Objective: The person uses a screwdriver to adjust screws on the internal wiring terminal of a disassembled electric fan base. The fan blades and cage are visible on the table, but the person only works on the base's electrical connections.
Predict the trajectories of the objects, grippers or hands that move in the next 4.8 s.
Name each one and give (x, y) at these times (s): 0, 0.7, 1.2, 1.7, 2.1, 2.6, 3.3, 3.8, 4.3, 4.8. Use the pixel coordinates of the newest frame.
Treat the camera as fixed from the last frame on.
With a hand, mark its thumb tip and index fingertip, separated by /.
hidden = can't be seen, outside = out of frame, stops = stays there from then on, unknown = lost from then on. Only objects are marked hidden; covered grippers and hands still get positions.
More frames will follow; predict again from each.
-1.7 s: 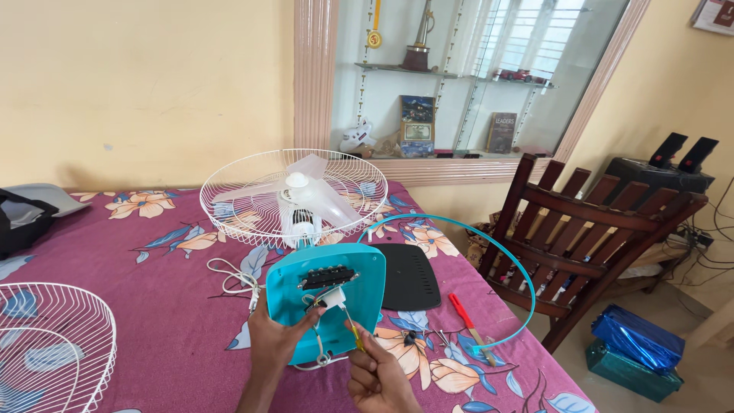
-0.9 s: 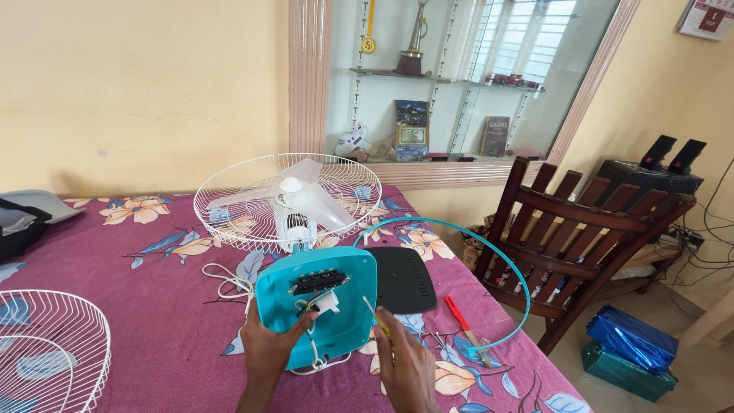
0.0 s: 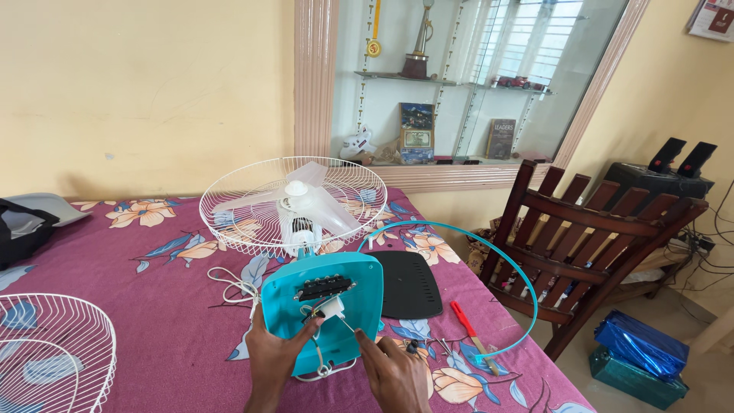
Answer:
yellow-handled screwdriver: (359, 336) (360, 335) (362, 336) (358, 336) (357, 341) (352, 345) (377, 340) (362, 339) stops
right hand: (362, 351)/(361, 330) (369, 348)/(361, 331) (376, 348)/(359, 331) (360, 356)/(359, 329) (353, 349)/(353, 339) (360, 351)/(351, 341) (375, 342)/(379, 327) (364, 352)/(363, 331) (368, 348)/(364, 330) (362, 345)/(363, 342)

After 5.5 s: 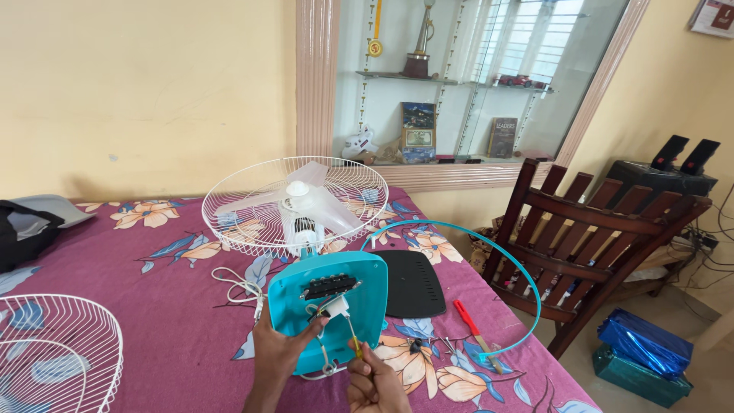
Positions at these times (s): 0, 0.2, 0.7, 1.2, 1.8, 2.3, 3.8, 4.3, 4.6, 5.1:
yellow-handled screwdriver: (357, 343) (361, 345) (378, 340) (368, 334) (367, 336) (366, 335) (361, 333) (358, 337) (358, 338) (372, 346)
right hand: (368, 344)/(351, 344) (371, 343)/(356, 346) (375, 348)/(374, 333) (380, 345)/(367, 327) (380, 349)/(365, 327) (379, 350)/(366, 329) (374, 358)/(363, 326) (359, 346)/(356, 330) (369, 340)/(350, 335) (375, 344)/(361, 339)

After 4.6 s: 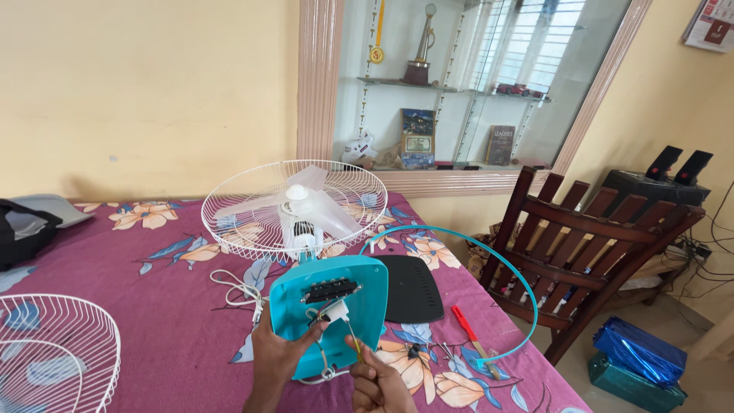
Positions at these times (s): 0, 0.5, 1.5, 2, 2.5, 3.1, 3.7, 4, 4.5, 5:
yellow-handled screwdriver: (357, 343) (371, 350) (362, 339) (360, 336) (354, 333) (358, 341) (363, 349) (377, 341) (380, 342) (361, 346)
left hand: (325, 323)/(302, 295) (323, 323)/(295, 294) (323, 323)/(295, 295) (322, 322)/(295, 293) (324, 322)/(296, 293) (326, 323)/(300, 295) (325, 323)/(296, 299) (324, 324)/(293, 303) (323, 322)/(282, 304) (323, 322)/(285, 304)
right hand: (368, 344)/(348, 340) (374, 349)/(360, 344) (364, 353)/(362, 328) (363, 350)/(362, 328) (357, 354)/(357, 326) (369, 343)/(349, 339) (373, 343)/(355, 344) (381, 341)/(372, 335) (374, 343)/(377, 332) (363, 361)/(364, 347)

